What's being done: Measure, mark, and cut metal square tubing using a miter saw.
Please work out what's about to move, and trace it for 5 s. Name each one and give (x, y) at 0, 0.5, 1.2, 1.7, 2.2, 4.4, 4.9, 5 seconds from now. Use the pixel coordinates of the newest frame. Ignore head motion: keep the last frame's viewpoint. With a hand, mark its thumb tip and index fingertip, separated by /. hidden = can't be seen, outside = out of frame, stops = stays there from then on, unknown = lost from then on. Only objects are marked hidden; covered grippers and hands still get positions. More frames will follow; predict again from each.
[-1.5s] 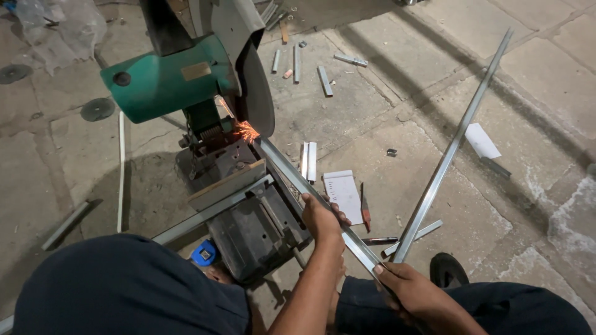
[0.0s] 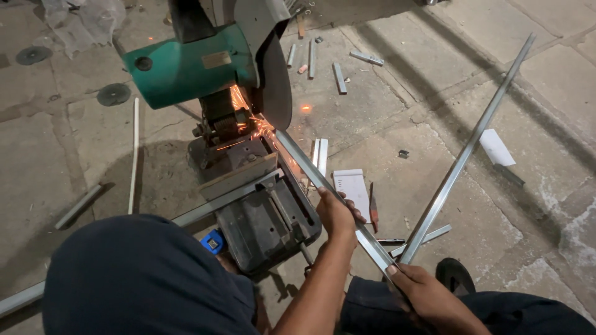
left hand: (320, 188)/(343, 197) (319, 189)/(343, 199) (314, 188)/(340, 197) (317, 186)/(341, 195) (321, 185)/(344, 195) outside outside outside
right hand: (390, 269)/(395, 294) (388, 270)/(389, 282) (384, 268)/(389, 291) stops

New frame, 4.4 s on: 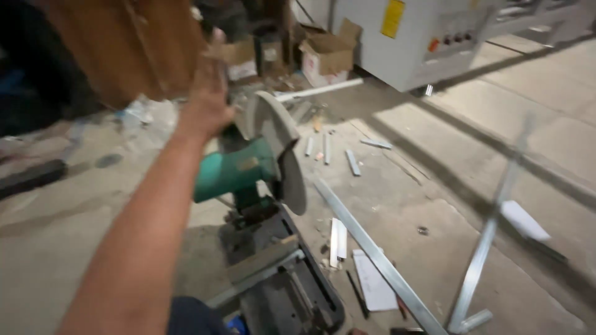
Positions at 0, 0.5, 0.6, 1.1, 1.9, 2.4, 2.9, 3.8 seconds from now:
silver metal square tube: hidden hidden hidden (387, 265) (385, 305) (399, 296) (406, 284) (402, 287)
left hand: (236, 105)/(216, 38) (237, 103)/(224, 48) (235, 101)/(223, 47) (345, 131)/(309, 95) (359, 263)/(364, 268) (374, 256)/(381, 267) (385, 255)/(391, 261) (379, 250)/(379, 257)

